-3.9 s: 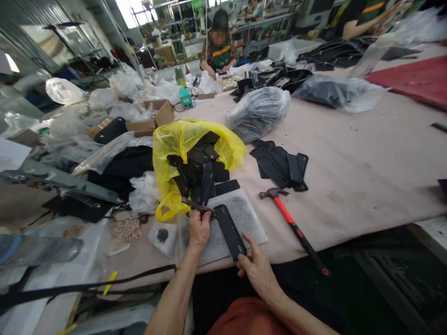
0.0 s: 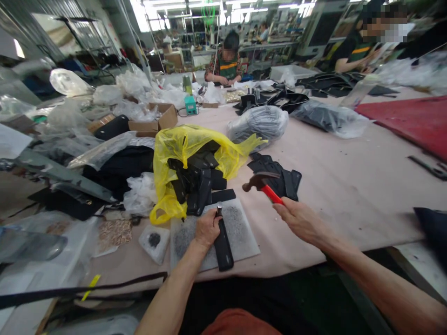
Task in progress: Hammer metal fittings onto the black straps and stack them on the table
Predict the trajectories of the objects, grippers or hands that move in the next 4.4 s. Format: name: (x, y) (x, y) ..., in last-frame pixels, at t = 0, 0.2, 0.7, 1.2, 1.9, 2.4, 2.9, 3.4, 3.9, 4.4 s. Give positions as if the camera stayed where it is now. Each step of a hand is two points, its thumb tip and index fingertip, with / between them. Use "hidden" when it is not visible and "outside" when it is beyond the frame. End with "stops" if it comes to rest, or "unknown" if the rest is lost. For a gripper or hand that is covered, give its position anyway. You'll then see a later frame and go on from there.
red and black claw hammer: (278, 202) (275, 216) (280, 224) (280, 224) (280, 224) (280, 224) (280, 224) (280, 224) (278, 237) hidden
metal punch tool: (219, 212) (219, 212) (207, 200) (202, 218) (201, 223) (201, 226) (205, 228) (213, 225) (217, 224) (218, 224)
black strap: (222, 244) (222, 244) (223, 239) (217, 232) (213, 215) stops
left hand: (219, 218)/(221, 216) (218, 218)/(220, 216) (213, 210)/(214, 209) (210, 223)/(213, 221) (211, 229)/(214, 225) (213, 229)/(215, 225) (215, 229)/(217, 225) (216, 229)/(219, 225) stops
right hand: (275, 207)/(282, 218) (275, 215)/(273, 219) (222, 275)/(220, 236) (218, 264)/(216, 225) (222, 238)/(220, 217) (223, 237)/(221, 215) (224, 236)/(221, 215) (240, 229)/(240, 214) (271, 237)/(274, 241) unknown

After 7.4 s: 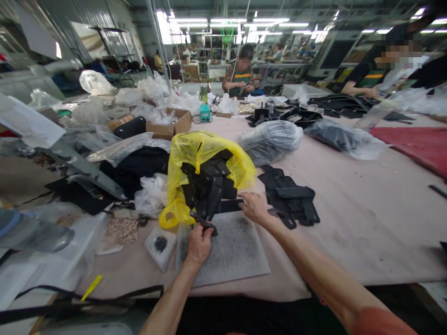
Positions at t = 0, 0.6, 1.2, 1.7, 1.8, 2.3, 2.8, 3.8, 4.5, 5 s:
red and black claw hammer: (293, 247) (293, 247) (293, 247) (293, 247) (293, 247) (293, 247) (293, 247) (293, 247) (290, 235) (298, 229)
metal punch tool: (203, 221) (202, 220) (200, 220) (200, 220) (201, 219) (201, 220) (202, 220) (214, 220) (223, 221) (228, 221)
black strap: (231, 206) (245, 207) (225, 252) (234, 222) (236, 223) (231, 247) (224, 248) (223, 250) (226, 257) (226, 257)
left hand: (210, 228)/(212, 225) (210, 227)/(211, 225) (209, 227)/(210, 226) (209, 227)/(209, 227) (209, 227)/(209, 227) (209, 227)/(210, 227) (211, 227)/(211, 226) (223, 226)/(226, 224) stops
right hand: (245, 201)/(241, 195) (256, 208)/(252, 211) (241, 245)/(231, 248) (251, 239)/(245, 237) (252, 242)/(243, 237) (231, 253)/(233, 239) (214, 272)/(225, 242) (220, 275)/(227, 242) (274, 245)/(277, 235) (296, 230)/(292, 239)

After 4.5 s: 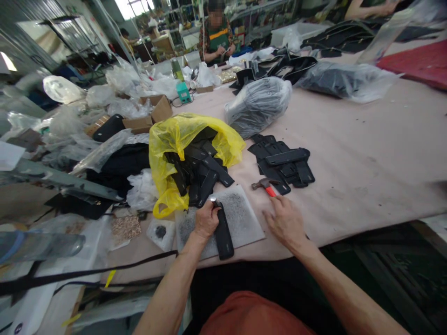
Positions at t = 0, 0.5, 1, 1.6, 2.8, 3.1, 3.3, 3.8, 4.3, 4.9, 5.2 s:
red and black claw hammer: (278, 201) (277, 195) (292, 167) (275, 191) (284, 201) (284, 201) (284, 201) (284, 201) (284, 201) (282, 201) (281, 215)
metal punch tool: (214, 202) (218, 201) (217, 199) (216, 202) (200, 207) (202, 212) (203, 212) (204, 211) (209, 210) (219, 208) (218, 209)
black strap: (223, 232) (223, 232) (223, 232) (223, 232) (217, 211) (214, 201) stops
left hand: (216, 208)/(218, 205) (216, 208)/(219, 204) (216, 208)/(219, 205) (216, 208)/(218, 206) (209, 212)/(211, 209) (212, 216)/(215, 213) (213, 215)/(216, 212) (215, 215)/(217, 211) (216, 214)/(219, 211) stops
right hand: (264, 213)/(266, 204) (274, 197)/(273, 205) (265, 194)/(269, 202) (270, 199)/(279, 208) (216, 233)/(214, 205) (223, 226)/(220, 204) (225, 223)/(221, 207) (225, 222)/(221, 207) (226, 221)/(222, 206) (279, 205)/(281, 201) (274, 206)/(276, 211)

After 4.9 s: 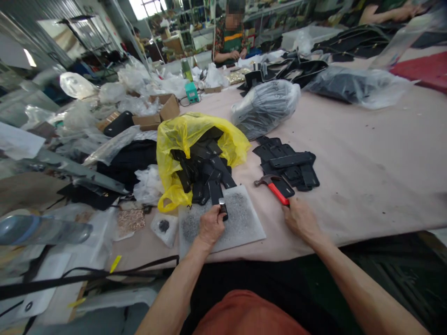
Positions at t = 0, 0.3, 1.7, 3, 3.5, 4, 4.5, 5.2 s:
red and black claw hammer: (285, 202) (284, 214) (295, 208) (291, 212) stops
metal punch tool: (222, 206) (221, 206) (220, 206) (201, 205) (194, 207) (196, 205) (195, 204) (194, 201)
black strap: (217, 197) (217, 197) (217, 197) (218, 200) (247, 182) (293, 157) stops
black strap: (211, 184) (211, 184) (211, 184) (211, 184) (211, 184) (211, 183) (236, 183) (224, 226)
left hand: (221, 213)/(224, 210) (220, 213)/(223, 211) (220, 213)/(223, 211) (209, 210)/(213, 206) (202, 210)/(204, 208) (203, 210)/(205, 209) (203, 209)/(204, 209) (204, 206)/(205, 206)
right hand: (282, 206)/(284, 202) (276, 206)/(279, 211) (289, 205)/(294, 216) (222, 206)/(223, 197) (244, 175)/(240, 170) (210, 185)/(213, 185) (234, 178)/(230, 175) (224, 217)/(219, 208)

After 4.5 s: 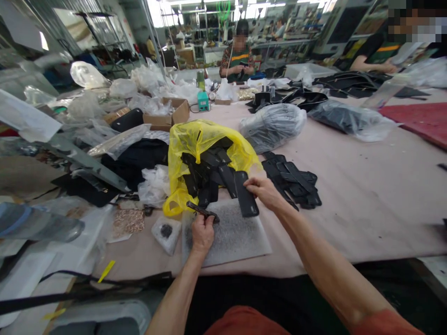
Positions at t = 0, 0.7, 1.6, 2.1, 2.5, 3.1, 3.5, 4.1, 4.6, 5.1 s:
red and black claw hammer: (296, 228) (296, 228) (296, 228) (296, 228) (294, 235) (285, 202) (296, 183) (301, 213) (298, 217) (298, 217)
metal punch tool: (203, 211) (203, 207) (216, 206) (224, 208) (225, 208) (227, 209) (227, 207) (226, 207) (216, 194) (211, 206)
black strap: (245, 194) (229, 237) (228, 237) (230, 241) (230, 241) (230, 241) (230, 241) (230, 241) (228, 234) (227, 232)
left hand: (210, 217)/(211, 217) (213, 214)/(213, 214) (224, 211)/(226, 209) (226, 213)/(229, 211) (226, 214)/(228, 212) (225, 214)/(228, 212) (226, 214)/(229, 212) (226, 213)/(228, 212) (222, 205)/(223, 206) (220, 214)/(222, 211)
right hand: (246, 189)/(241, 185) (232, 228)/(226, 218) (232, 235)/(231, 221) (251, 228)/(249, 218) (290, 233)/(293, 235) (279, 203)/(288, 211) (284, 201)/(297, 211) (294, 205)/(294, 210) (227, 266)/(226, 231) (227, 231)/(225, 211)

